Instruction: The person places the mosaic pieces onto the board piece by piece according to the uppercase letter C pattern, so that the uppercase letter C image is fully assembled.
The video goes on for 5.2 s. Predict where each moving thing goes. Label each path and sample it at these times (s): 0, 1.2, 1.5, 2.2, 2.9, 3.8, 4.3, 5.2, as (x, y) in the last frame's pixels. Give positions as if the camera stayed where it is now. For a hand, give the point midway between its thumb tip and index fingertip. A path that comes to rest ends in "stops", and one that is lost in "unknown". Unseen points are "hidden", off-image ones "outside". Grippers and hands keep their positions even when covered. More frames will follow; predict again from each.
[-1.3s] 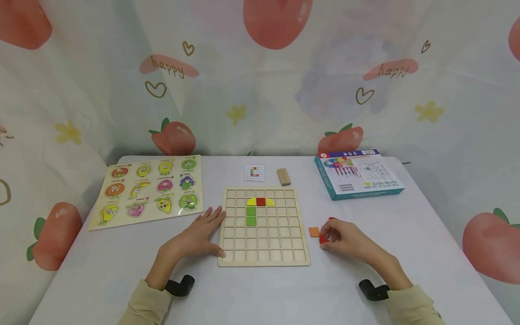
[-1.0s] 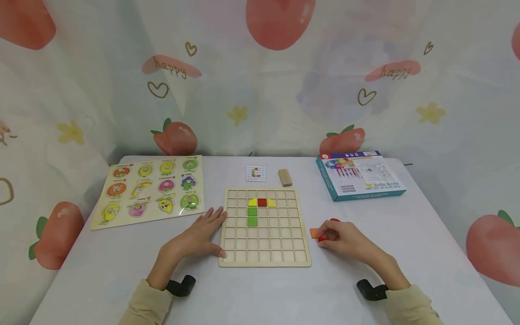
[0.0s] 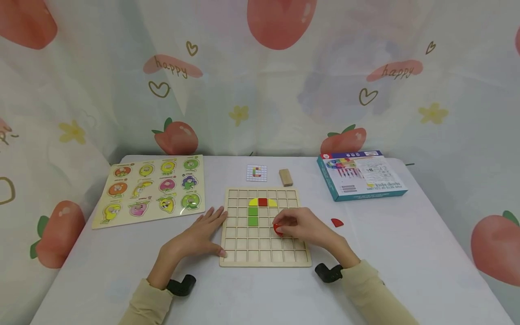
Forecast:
red quarter-circle mosaic piece: (278, 229) (254, 231) stops
orange square mosaic piece: (316, 233) (316, 233) (316, 233) (316, 233) hidden (317, 234) (314, 229) (286, 226)
right hand: (285, 228) (262, 228) (262, 230) (266, 230) (307, 226) (324, 232) (318, 228) (295, 226)

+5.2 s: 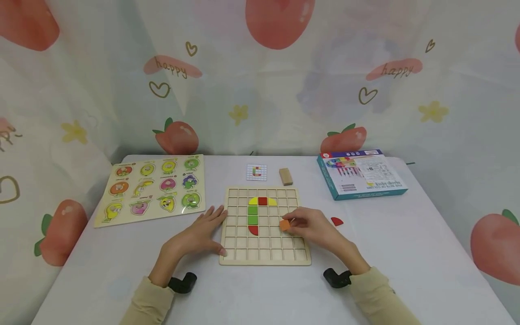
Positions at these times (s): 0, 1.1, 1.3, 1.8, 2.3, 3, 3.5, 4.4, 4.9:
orange square mosaic piece: (285, 225) (263, 229) stops
red quarter-circle mosaic piece: (336, 221) (336, 221) (336, 221) (336, 221) (336, 221) (336, 220) (336, 221) (326, 223) (316, 225)
right hand: (294, 225) (272, 229) (273, 230) (278, 229) (308, 226) (340, 218) (343, 221) (334, 222) (323, 225)

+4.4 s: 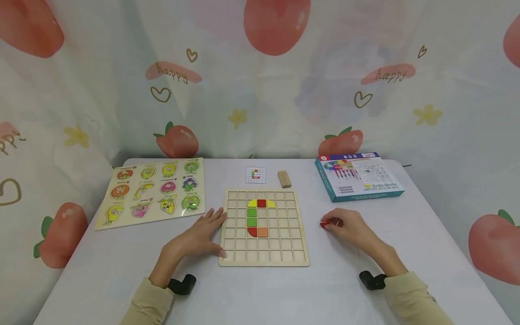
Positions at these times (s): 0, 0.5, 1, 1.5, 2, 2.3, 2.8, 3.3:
red quarter-circle mosaic piece: (324, 224) (314, 226) (308, 226) (306, 223) (294, 227) (284, 229) (274, 231) (273, 232)
right hand: (332, 223) (321, 226) (315, 226) (311, 225) (300, 227) (292, 227) (280, 230) (281, 231)

